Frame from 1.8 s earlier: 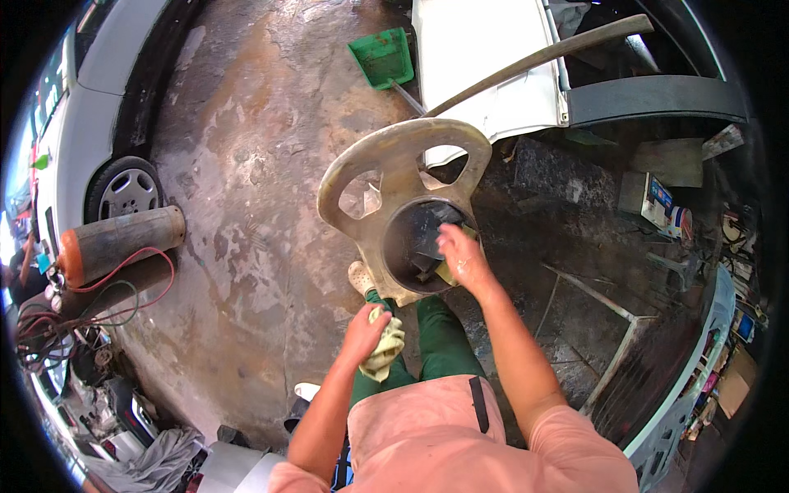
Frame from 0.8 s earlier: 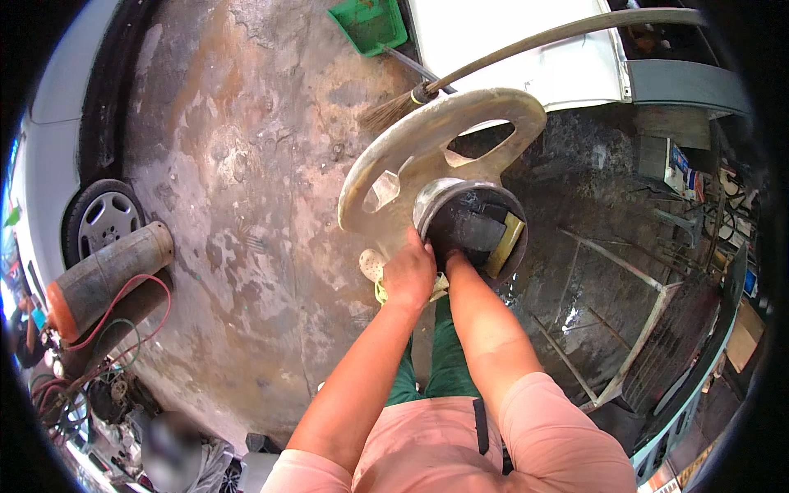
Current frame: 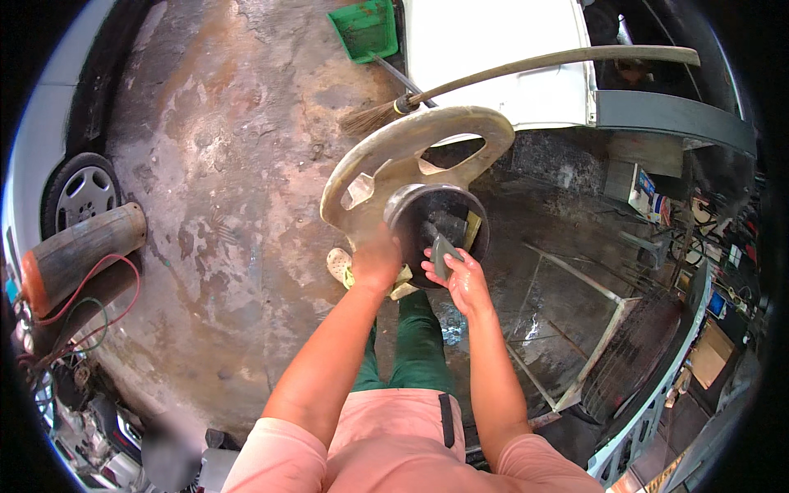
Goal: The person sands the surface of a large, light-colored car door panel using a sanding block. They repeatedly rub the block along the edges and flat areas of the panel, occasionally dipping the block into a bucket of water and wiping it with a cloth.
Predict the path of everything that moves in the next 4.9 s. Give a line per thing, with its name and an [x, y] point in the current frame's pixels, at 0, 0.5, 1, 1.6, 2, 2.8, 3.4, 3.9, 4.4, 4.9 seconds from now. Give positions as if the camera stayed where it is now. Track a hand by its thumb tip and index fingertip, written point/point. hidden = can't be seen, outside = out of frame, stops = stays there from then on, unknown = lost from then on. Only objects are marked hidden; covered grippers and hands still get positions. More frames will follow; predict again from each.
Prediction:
yellow-green cloth: [402, 285] [403, 285] [360, 286] hidden hidden hidden hidden [406, 291] [399, 324] [438, 350]
dark sandpaper piece: hidden hidden hidden hidden [457, 237] [462, 252] [477, 265] [479, 262] [517, 259] [451, 305]
left hand: [395, 240]/[383, 235] [394, 240]/[383, 238] [394, 243]/[377, 232] [392, 244]/[384, 229] [391, 244]/[384, 230] [390, 242]/[384, 231] [391, 244]/[382, 232] [393, 239]/[380, 230] [386, 304]/[388, 285] [443, 294]/[440, 299]
right hand: [446, 255]/[439, 248] [469, 239]/[468, 235] [430, 219]/[439, 213] [434, 222]/[434, 223] [463, 235]/[457, 230] [473, 244]/[466, 248] [478, 251]/[485, 263] [493, 262]/[480, 265] [526, 275]/[518, 273] [479, 316]/[463, 304]

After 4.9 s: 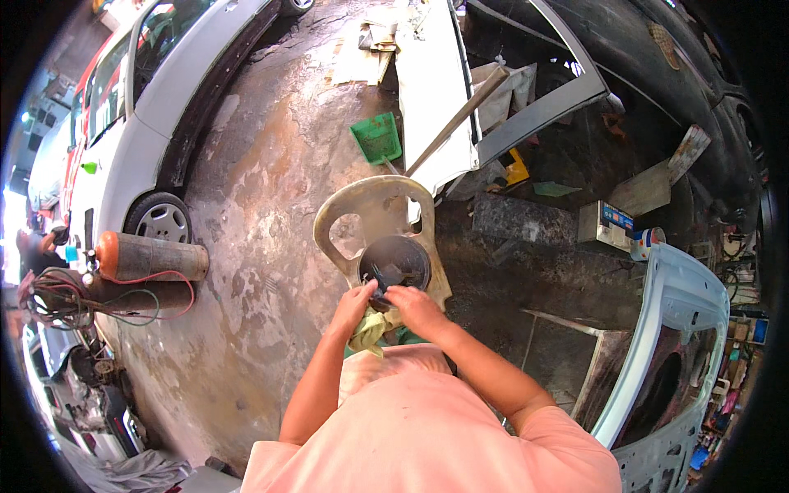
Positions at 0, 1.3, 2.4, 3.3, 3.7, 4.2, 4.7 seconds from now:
yellow-green cloth: [372, 330] [372, 340] [386, 324] [362, 331] [326, 337] [295, 348] [304, 361]
dark sandpaper piece: [380, 296] [374, 309] [387, 280] [377, 279] [385, 295] [321, 305] [333, 325]
left hand: [371, 284]/[377, 295] [366, 310]/[366, 312] [383, 290]/[383, 299] [368, 297]/[372, 297] [342, 302]/[344, 292] [304, 311]/[320, 301] [321, 335]/[325, 323]
right hand: [400, 306]/[389, 296] [422, 268]/[418, 260] [414, 286]/[407, 287] [417, 295]/[414, 291] [383, 302]/[391, 295] [335, 323]/[341, 305] [341, 332]/[344, 326]

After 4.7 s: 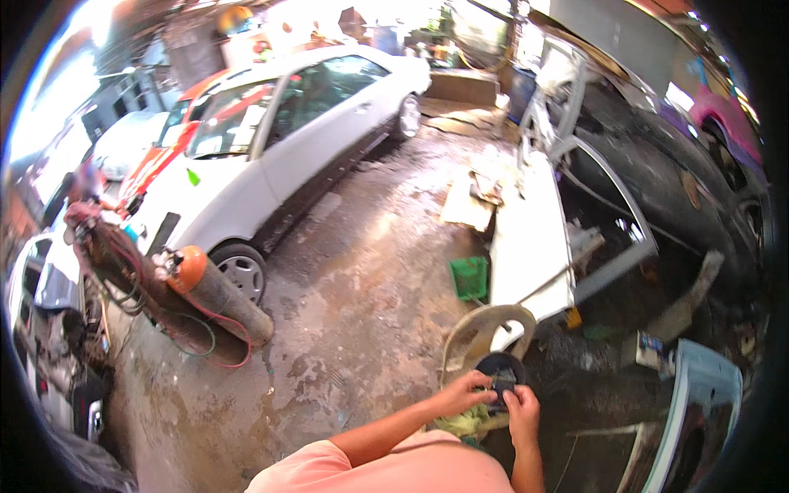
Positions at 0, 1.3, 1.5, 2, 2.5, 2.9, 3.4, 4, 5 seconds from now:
yellow-green cloth: [464, 423] [462, 422] [474, 435] [508, 460] outside outside outside [598, 479] [630, 452]
dark sandpaper piece: [501, 391] [498, 405] [512, 419] [545, 453] [577, 492] outside outside [622, 472] [649, 482]
left hand: [492, 397]/[489, 391] [488, 403]/[491, 399] [503, 421]/[505, 415] [536, 454]/[542, 447] outside/[569, 491] outside outside [614, 469]/[616, 466] [653, 431]/[644, 440]
right hand: [507, 395]/[507, 392] [501, 403]/[502, 401] [512, 420]/[515, 421] [549, 457]/[549, 457] [579, 492]/outside outside outside [626, 473]/[626, 471] [647, 486]/[649, 487]

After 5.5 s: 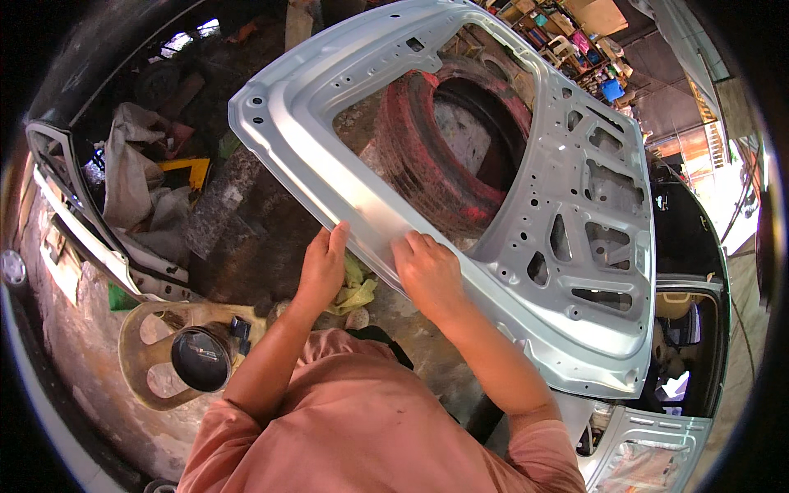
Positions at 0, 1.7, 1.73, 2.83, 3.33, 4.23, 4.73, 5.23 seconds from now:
yellow-green cloth: [353, 288] [352, 289] [351, 288] [334, 288] [329, 285] [297, 326] [318, 343] [324, 338]
dark sandpaper piece: hidden hidden hidden [370, 294] [413, 321] [311, 288] [344, 288] [342, 277]
left hand: [342, 223]/[347, 224] [339, 226]/[344, 225] [340, 225]/[343, 225] [333, 225]/[334, 235] [334, 222]/[321, 227] [304, 289]/[306, 279] [330, 300]/[324, 287] [333, 301]/[327, 284]
right hand: [405, 260]/[405, 256] [403, 264]/[401, 255] [410, 271]/[409, 263] [372, 302]/[382, 286] [415, 326]/[422, 315] [327, 303]/[335, 287] [349, 296]/[354, 287] [339, 296]/[343, 285]

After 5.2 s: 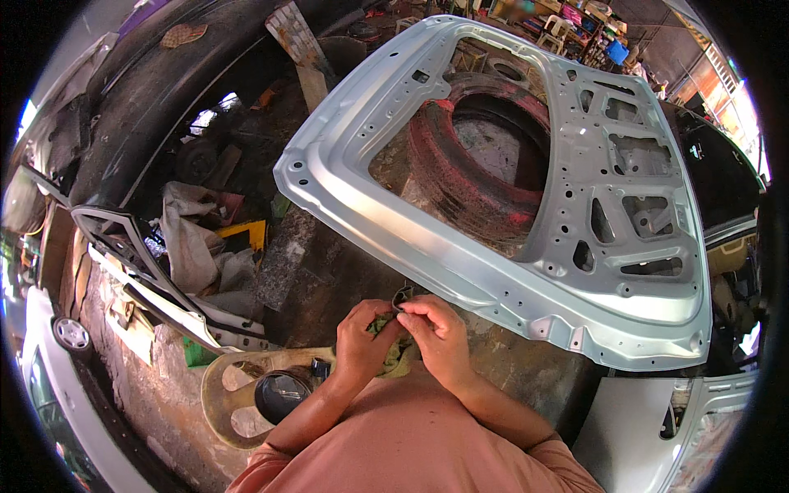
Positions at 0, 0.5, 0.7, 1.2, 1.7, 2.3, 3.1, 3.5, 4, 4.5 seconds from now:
yellow-green cloth: [394, 355] [391, 361] [403, 357] [422, 347] [403, 299] [406, 304] [411, 302] [411, 303] [406, 305] [404, 305]
dark sandpaper piece: [402, 299] [420, 312] [428, 324] [462, 294] [473, 282] hidden hidden hidden hidden hidden
left hand: [398, 322]/[391, 308] [407, 331]/[403, 319] [414, 329]/[412, 320] [421, 305]/[421, 306] [375, 244]/[383, 245] [381, 247]/[386, 248] [385, 245]/[393, 258] [388, 246]/[397, 261] [386, 248]/[398, 265] [387, 250]/[397, 268]
right hand: [401, 315]/[404, 306] [416, 320]/[417, 310] [427, 329]/[427, 318] [466, 300]/[469, 296] [480, 286]/[482, 284] [457, 273]/[457, 271] [395, 230]/[392, 226] [445, 263]/[441, 257] [449, 263]/[441, 256] [440, 259]/[429, 251]

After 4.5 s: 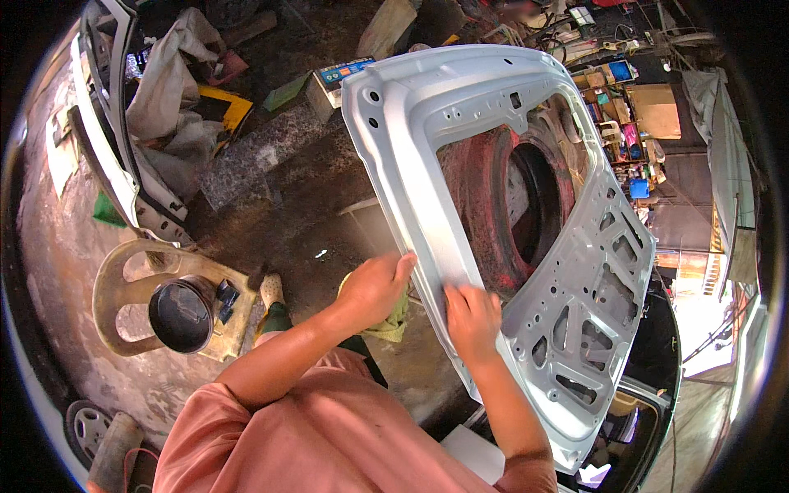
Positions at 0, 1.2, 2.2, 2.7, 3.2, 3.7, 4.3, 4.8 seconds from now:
yellow-green cloth: [391, 318] [380, 315] [301, 319] [324, 323] [341, 348] [394, 427] [398, 459] [387, 462]
dark sandpaper piece: hidden hidden hidden [437, 366] [453, 392] [436, 405] [440, 427] [429, 431]
left hand: [410, 256]/[399, 273] [403, 254]/[396, 269] [309, 257]/[301, 282] [346, 269]/[332, 290] [369, 322]/[359, 317] [425, 405]/[415, 398] [422, 438]/[424, 428] [414, 441]/[409, 432]
right hand: [448, 293]/[445, 281] [451, 312]/[448, 300] [406, 321]/[415, 311] [437, 368]/[442, 364] [448, 390]/[457, 382] [454, 408]/[452, 398] [450, 432]/[446, 426] [442, 437]/[444, 427]

